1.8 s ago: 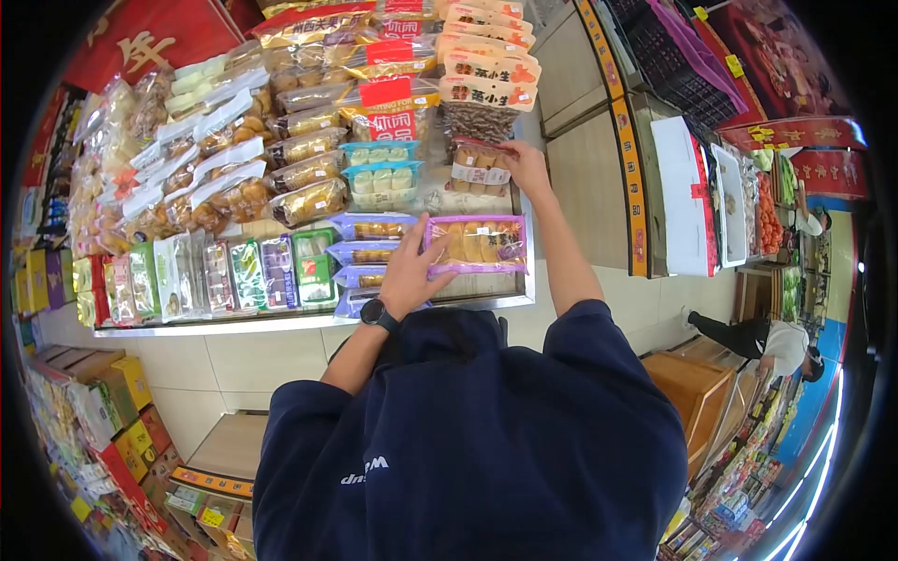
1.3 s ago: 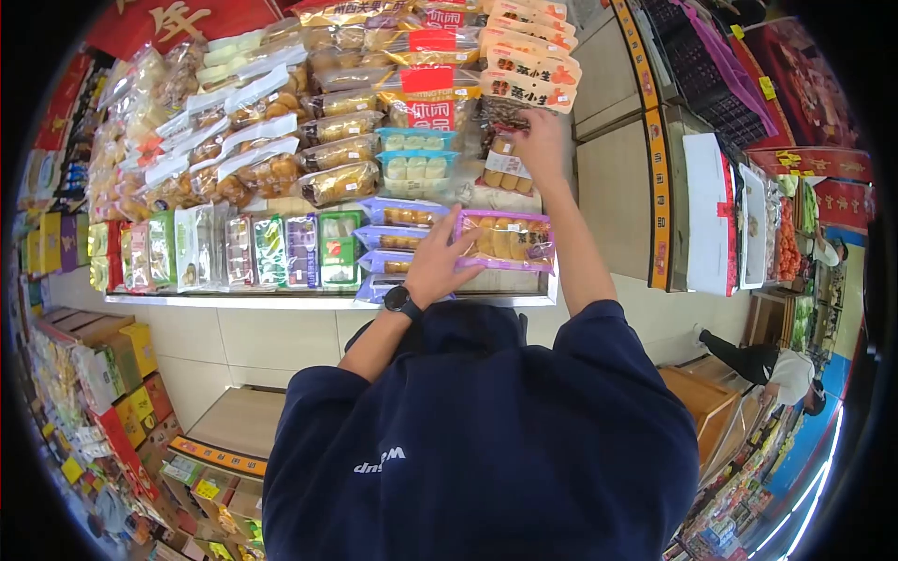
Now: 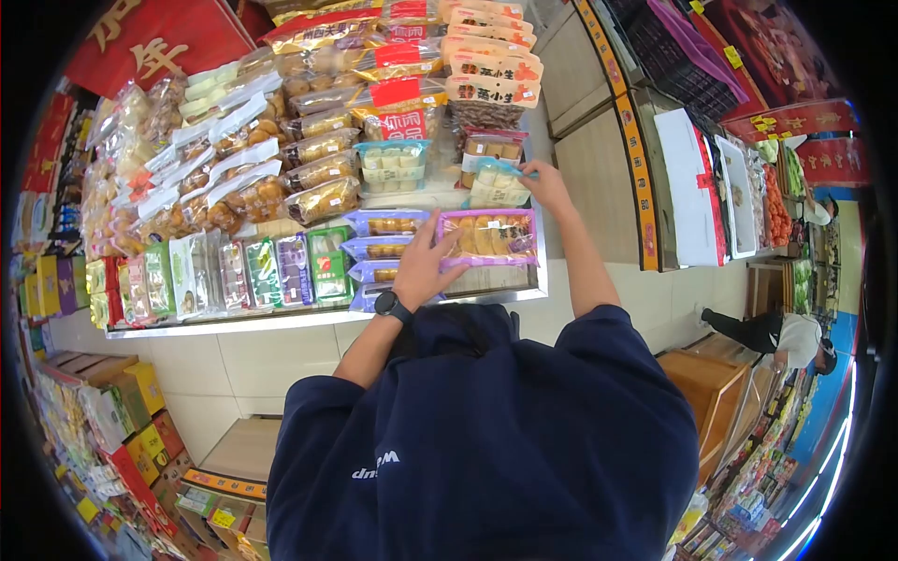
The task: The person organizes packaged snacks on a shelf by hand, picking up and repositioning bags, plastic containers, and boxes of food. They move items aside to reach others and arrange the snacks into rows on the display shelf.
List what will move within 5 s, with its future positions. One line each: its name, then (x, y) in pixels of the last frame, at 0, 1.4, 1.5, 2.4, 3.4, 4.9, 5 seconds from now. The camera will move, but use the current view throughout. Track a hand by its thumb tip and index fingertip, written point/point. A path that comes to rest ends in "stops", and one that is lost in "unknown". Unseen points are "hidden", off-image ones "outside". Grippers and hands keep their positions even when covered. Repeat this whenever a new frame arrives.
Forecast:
teal-edged pack of pale cakes: (393, 164) (415, 162) (447, 155) (493, 162) stops
lavender pack of golden pastries: (389, 223) (389, 223) (389, 223) (389, 223) (393, 212) (386, 182) (386, 182)
right hand: (520, 178)/(526, 176) (441, 164)/(439, 135) (473, 165)/(471, 137) (508, 206)/(500, 185) (417, 205)/(408, 177) (395, 242)/(387, 220) (399, 237)/(393, 210)

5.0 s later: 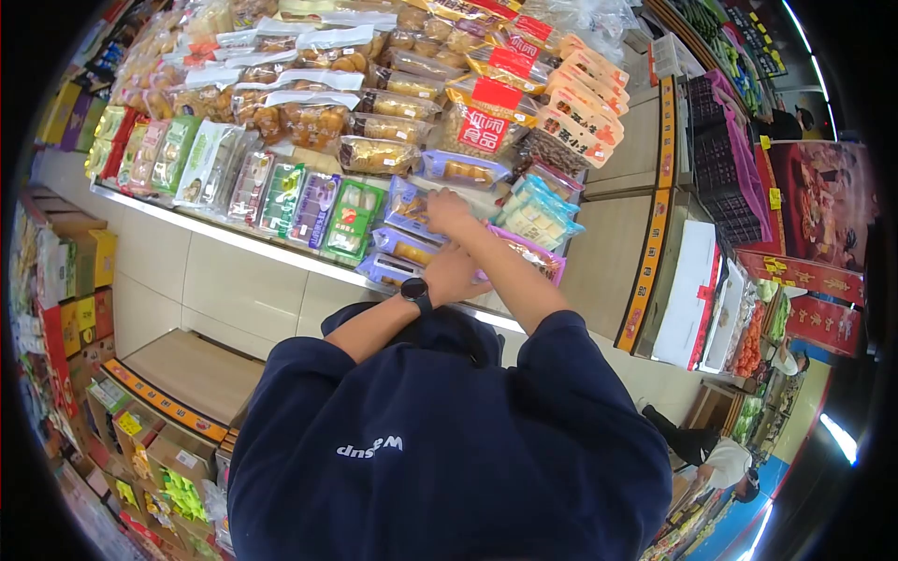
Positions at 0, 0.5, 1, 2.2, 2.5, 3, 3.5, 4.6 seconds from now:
lavender pack of golden pastries: (417, 210) (419, 216) (450, 193) (449, 193) (475, 196) stops
lavender pack of golden pastries: (407, 248) (407, 248) (407, 248) (407, 248) (398, 244) (426, 198) (417, 196) (422, 186)
lavender pack of golden pastries: (389, 272) (389, 272) (389, 272) (389, 272) (389, 272) (389, 272) (389, 272) (413, 223)
pink-purple tray pack of pastries: (530, 259) (531, 261) (507, 268) (512, 270) (522, 263) stops
right hand: (429, 224)/(434, 197) (432, 227)/(432, 209) (471, 199)/(475, 184) (449, 203)/(457, 182) (412, 263)/(410, 235) (443, 196)/(436, 179) (427, 205)/(425, 191) (417, 220)/(420, 187)

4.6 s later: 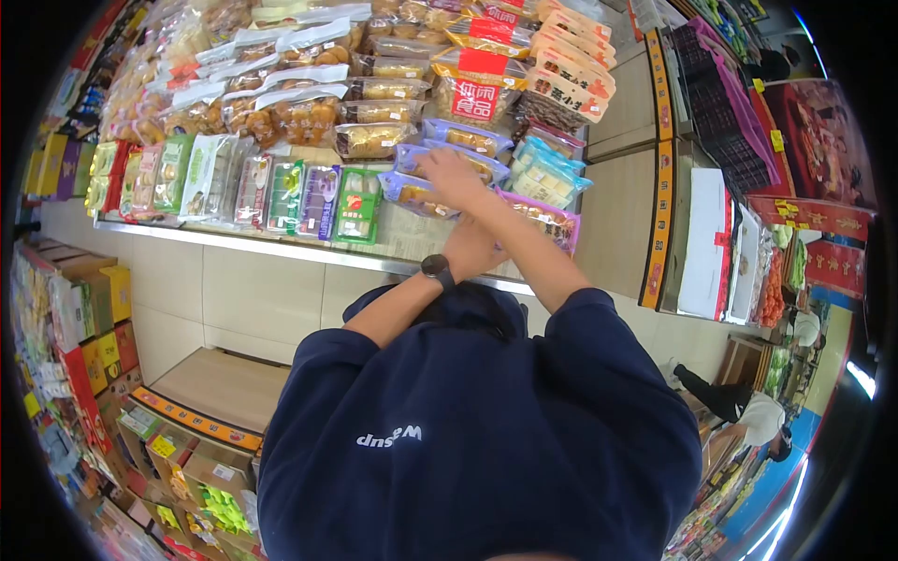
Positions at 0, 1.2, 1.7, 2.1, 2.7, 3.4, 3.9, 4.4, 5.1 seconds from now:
lavender pack of golden pastries: (422, 161) (437, 172) (437, 172) (437, 172) (437, 172) (451, 178) (457, 179) (449, 178) (449, 178)
lavender pack of golden pastries: (418, 195) (429, 196) (423, 196) (423, 196) (423, 196) (442, 203) (453, 206) (440, 203) (440, 203)
pink-purple tray pack of pastries: (537, 224) (436, 270) (420, 235) (438, 240) (439, 239) (439, 242) (439, 242) (427, 239) hidden
white-edged tray pack of pastries: hidden (524, 235) (524, 235) (522, 241) (520, 223) (523, 228) (522, 225) (514, 241) (420, 238)
left hand: (513, 248)/(509, 207) (414, 187)/(430, 199) (407, 253)/(423, 213) (423, 252)/(434, 215) (436, 241)/(433, 218) (448, 216)/(463, 171) (465, 222)/(474, 174) (425, 230)/(427, 227) (395, 232)/(379, 222)
right hand: (422, 195)/(421, 163) (447, 299)/(453, 249) (426, 250)/(435, 214) (485, 269)/(499, 230) (530, 259)/(549, 214) (535, 263)/(555, 219) (538, 261)/(557, 219) (526, 279)/(545, 235) (445, 261)/(445, 221)

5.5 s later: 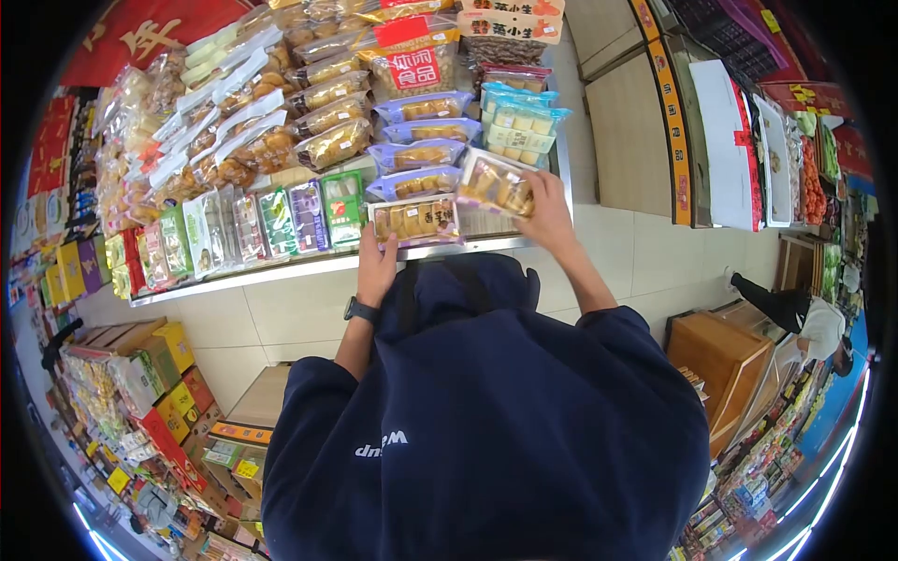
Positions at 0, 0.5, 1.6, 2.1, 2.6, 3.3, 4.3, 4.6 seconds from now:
lavender pack of golden pastries: (425, 108) (425, 108) (425, 108) (425, 108) (425, 108) (425, 108) (398, 98) (430, 91)
white-edged tray pack of pastries: (500, 185) (507, 181) (522, 184) (518, 192) stops
left hand: (393, 237)/(371, 223) (418, 243)/(405, 208) (505, 166)/(481, 179) (501, 185)/(488, 184) (501, 182)/(488, 186) (467, 200)/(454, 191) (367, 229)/(367, 219) (360, 226)/(364, 219)
right hand: (519, 218)/(525, 174) (529, 214)/(530, 165) (546, 179)/(542, 179) (538, 189)/(541, 182) (555, 203)/(568, 189) (559, 182)/(570, 165) (399, 86)/(407, 79) (444, 70)/(441, 69)

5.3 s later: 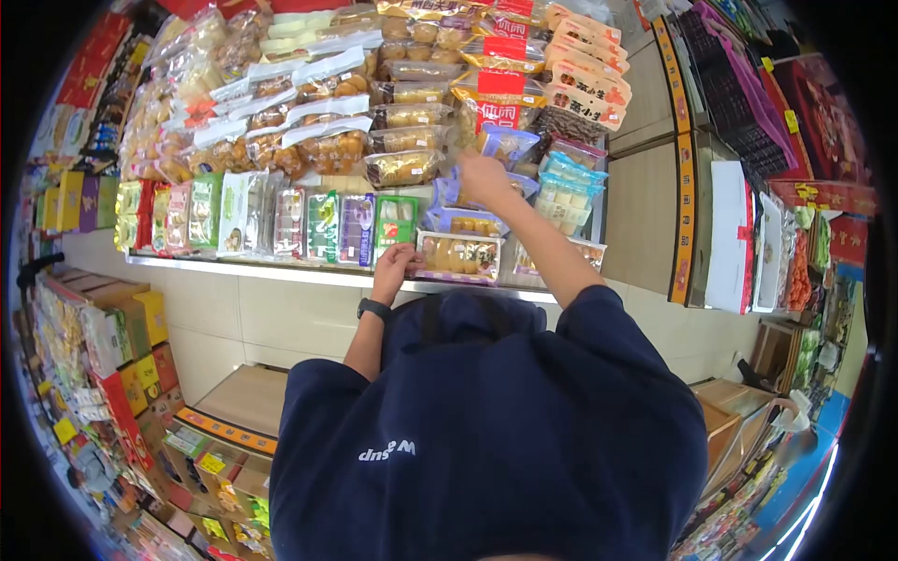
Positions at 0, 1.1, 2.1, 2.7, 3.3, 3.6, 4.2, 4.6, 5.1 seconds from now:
lavender pack of golden pastries: (507, 146) (507, 146) (488, 148) (489, 136) stops
lavender pack of golden pastries: (509, 184) (523, 175) (529, 157) (548, 147) stops
lavender pack of golden pastries: (456, 195) (456, 195) (456, 195) (482, 187) (496, 181) (509, 181) (512, 183) (508, 184) (509, 175)
lavender pack of golden pastries: (466, 223) (466, 223) (466, 223) (476, 218) (470, 197) (466, 171) stops
left hand: (409, 250)/(413, 246) (437, 217)/(432, 212) (466, 138)/(481, 124) (488, 226)/(497, 200) (462, 210)/(457, 189) (466, 184)/(455, 157) (464, 186)/(447, 157) (452, 192)/(432, 198) (453, 152)/(461, 164)
right hand: (467, 174)/(461, 162) (530, 188)/(540, 158) (525, 155)/(523, 133) (512, 206)/(522, 186) (517, 188)/(524, 176) (518, 174)/(515, 167) (506, 193)/(517, 173) (514, 200)/(505, 211) (527, 163)/(506, 163)

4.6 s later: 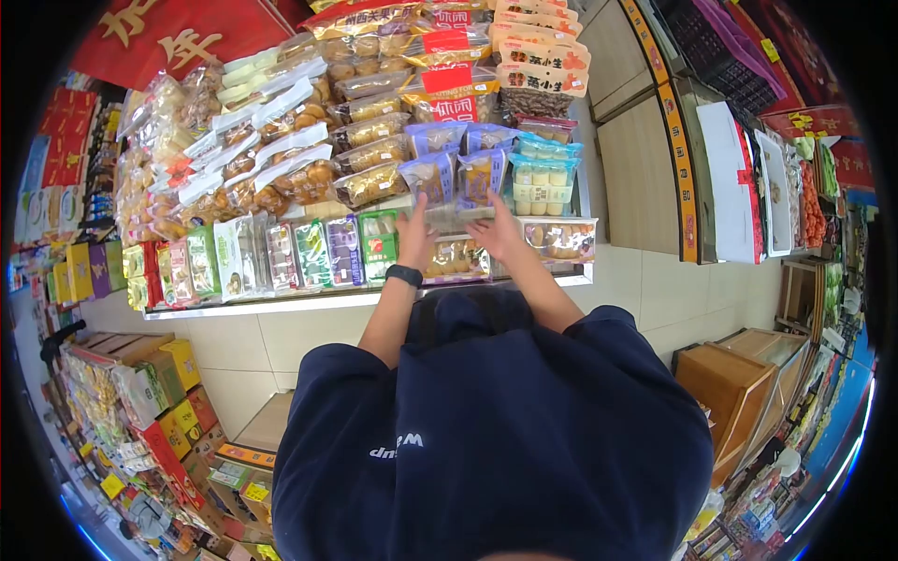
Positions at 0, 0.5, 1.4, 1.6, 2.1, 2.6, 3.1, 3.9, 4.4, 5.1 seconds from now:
teal-edged pack of pale cakes: (542, 185) (542, 185) (542, 185) (542, 185) (542, 185) (542, 191) (468, 215) (437, 204) stops
teal-edged pack of pale cakes: (547, 149) (547, 149) (547, 149) (547, 149) (547, 149) (547, 149) (547, 149) (537, 170) (526, 195) (488, 206)
left hand: (422, 198)/(410, 207) (416, 158)/(430, 167) (419, 147)/(444, 151) (418, 149)/(443, 155) (426, 173)/(431, 187) (436, 225)/(444, 224) (457, 231)/(441, 214) (449, 229)/(408, 215) stops
right hand: (488, 192)/(485, 203) (494, 152)/(476, 156) (499, 149)/(474, 152) (498, 150)/(472, 154) (509, 193)/(508, 183) (552, 189)/(552, 171) (486, 209)/(491, 203) (545, 164)/(547, 137) (537, 191)/(542, 186) (488, 205)/(490, 196)

